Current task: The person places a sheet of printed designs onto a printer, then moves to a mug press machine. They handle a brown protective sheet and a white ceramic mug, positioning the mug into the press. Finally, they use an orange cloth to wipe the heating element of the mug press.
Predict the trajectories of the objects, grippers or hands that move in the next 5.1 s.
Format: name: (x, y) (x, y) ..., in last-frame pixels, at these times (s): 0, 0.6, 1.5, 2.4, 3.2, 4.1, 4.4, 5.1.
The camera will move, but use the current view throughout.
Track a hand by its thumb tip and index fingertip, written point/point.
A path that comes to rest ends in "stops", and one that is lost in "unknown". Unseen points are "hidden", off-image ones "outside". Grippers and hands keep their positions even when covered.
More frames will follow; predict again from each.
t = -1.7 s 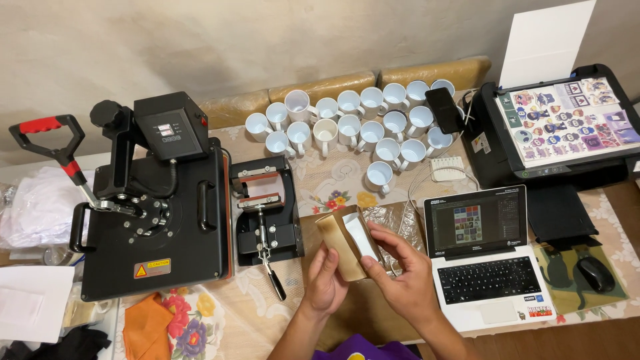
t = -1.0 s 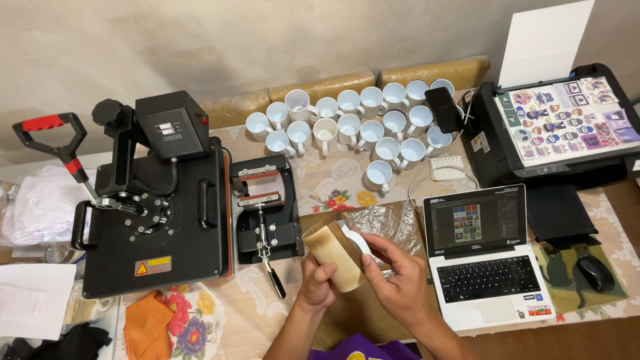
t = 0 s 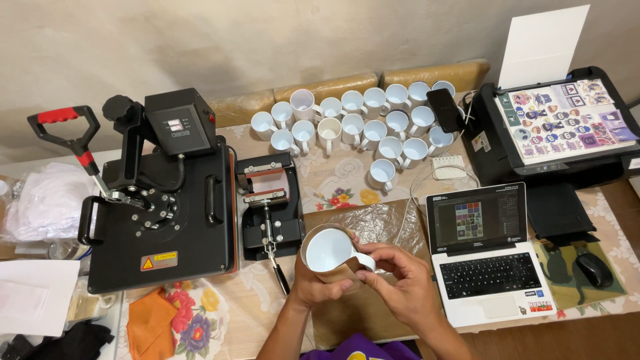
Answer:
white ceramic mug: (331, 256) (322, 270) (345, 248) (346, 235) (306, 244) (304, 249) (305, 249) (314, 249)
brown protective sheet: (337, 274) (326, 295) (345, 256) (344, 240) (307, 264) (304, 273) (305, 274) (314, 271)
left hand: (349, 281)/(346, 234) (337, 303)/(333, 240) (362, 267)/(341, 214) (360, 228)/(347, 204) (317, 269)/(307, 204) (315, 279)/(308, 208) (317, 280)/(308, 208) (317, 292)/(306, 208)
right hand: (359, 275)/(367, 264) (353, 296)/(366, 282) (364, 259)/(376, 247) (361, 235)/(368, 231) (335, 260)/(340, 252) (331, 271)/(341, 261) (332, 272)/(342, 263) (329, 277)/(347, 266)

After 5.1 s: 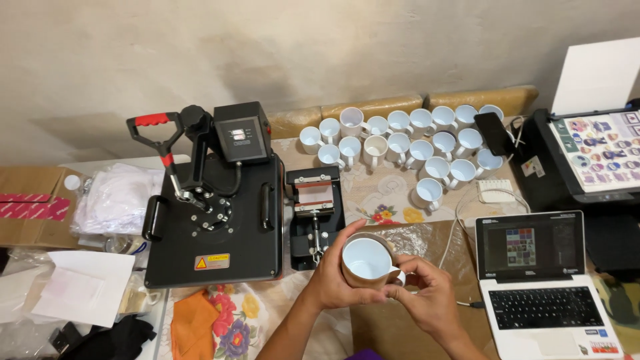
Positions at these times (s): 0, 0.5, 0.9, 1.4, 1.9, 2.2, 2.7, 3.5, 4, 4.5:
white ceramic mug: (367, 261) (384, 252) (393, 262) (393, 221) (373, 198) (362, 195) (348, 194) (342, 196) stops
brown protective sheet: (367, 283) (380, 267) (387, 274) (389, 231) (366, 201) (357, 201) (348, 198) (346, 200) (346, 199) (341, 197)
mug press lever with black grip: (319, 262) (319, 262) (319, 262) (319, 262) (331, 290) stops
left hand: (377, 303)/(362, 220) (277, 168)/(249, 152) (276, 159)/(258, 142) (319, 242)/(306, 221) (351, 299)/(332, 288) (345, 290)/(333, 289) (348, 297)/(336, 289) stops
right hand: (378, 290)/(396, 280) (391, 275)/(405, 269) (399, 282)/(413, 280) (396, 236)/(412, 234) (382, 205)/(381, 200) (374, 200)/(367, 193) (371, 195)/(362, 194) (365, 193)/(353, 191) stops

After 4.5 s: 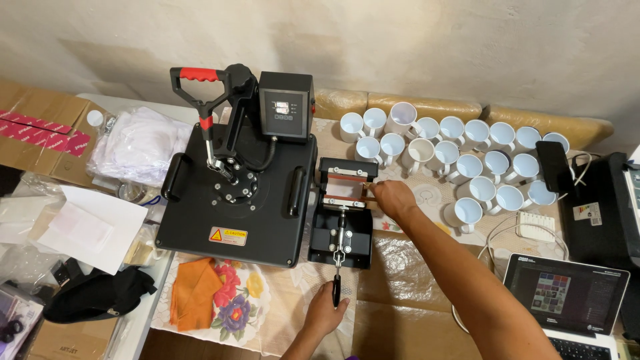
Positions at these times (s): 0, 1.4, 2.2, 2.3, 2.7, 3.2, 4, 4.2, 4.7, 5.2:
brown protective sheet: (364, 195) (360, 193) (358, 192) (358, 192) (358, 191) (358, 191) (358, 192) (358, 191) (357, 191) (348, 190)
right hand: (387, 195)/(374, 188) (380, 198)/(375, 190) (378, 200)/(376, 189) (379, 200)/(376, 189) (377, 200)/(376, 189) (380, 197)/(374, 188) (379, 195)/(370, 184) (378, 195)/(369, 183) (378, 195)/(364, 179) (370, 185)/(351, 175)

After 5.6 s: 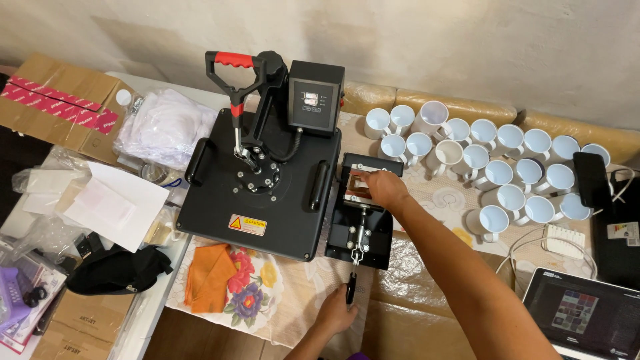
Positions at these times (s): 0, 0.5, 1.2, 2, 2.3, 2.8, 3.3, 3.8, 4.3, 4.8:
orange cloth: (209, 277) (209, 277) (209, 277) (212, 276) (221, 275) (280, 303) (327, 297) (395, 280) (421, 292) (411, 290)
mug press lever with black grip: (351, 289) (351, 301) (363, 203) (367, 211) stops
left hand: (358, 305)/(350, 286) (361, 322)/(347, 293) (372, 187)/(368, 192) (219, 277)/(184, 280) (220, 272)/(212, 283) (274, 315)/(266, 320) (315, 315)/(309, 310) (384, 284)/(380, 278) (408, 300)/(396, 268) (383, 270)/(380, 266)
right hand: (377, 186)/(365, 177) (383, 186)/(381, 170) (390, 315)/(391, 306) (380, 231)/(381, 229) (368, 189)/(371, 198) (370, 189)/(377, 197) (376, 195)/(371, 203) (402, 291)/(397, 273) (432, 303)/(434, 271) (413, 299)/(418, 260)

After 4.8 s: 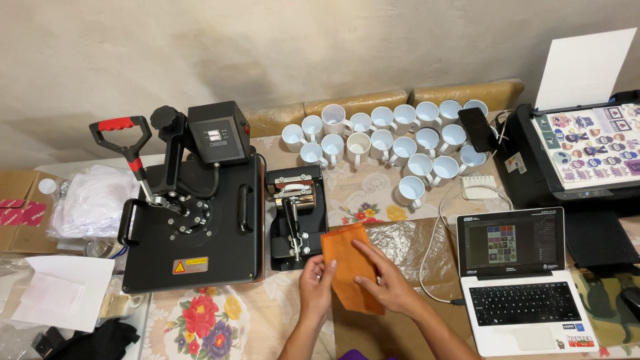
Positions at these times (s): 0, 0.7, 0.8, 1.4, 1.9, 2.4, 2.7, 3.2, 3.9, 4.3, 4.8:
orange cloth: (351, 267) (317, 238) (316, 233) (313, 235) (312, 239) (313, 239) (312, 242) (317, 243) stops
mug press lever with black grip: (290, 215) (289, 203) (287, 201) (290, 200) (289, 201) (291, 204) (292, 203) (293, 209) stops
left hand: (332, 260)/(330, 257) (302, 191)/(297, 196) (298, 184)/(303, 192) (294, 189)/(302, 201) (295, 191)/(301, 203) (298, 192)/(302, 208) (299, 192)/(303, 209) (304, 190)/(307, 204) (308, 196)/(310, 215) stops
right hand: (354, 274)/(350, 239) (316, 273)/(309, 222) (318, 258)/(313, 223) (318, 246)/(315, 230) (321, 248)/(315, 230) (325, 249)/(316, 234) (324, 257)/(318, 236) (322, 277)/(313, 234) (330, 268)/(316, 239) (326, 272)/(316, 239) (327, 275)/(316, 239)

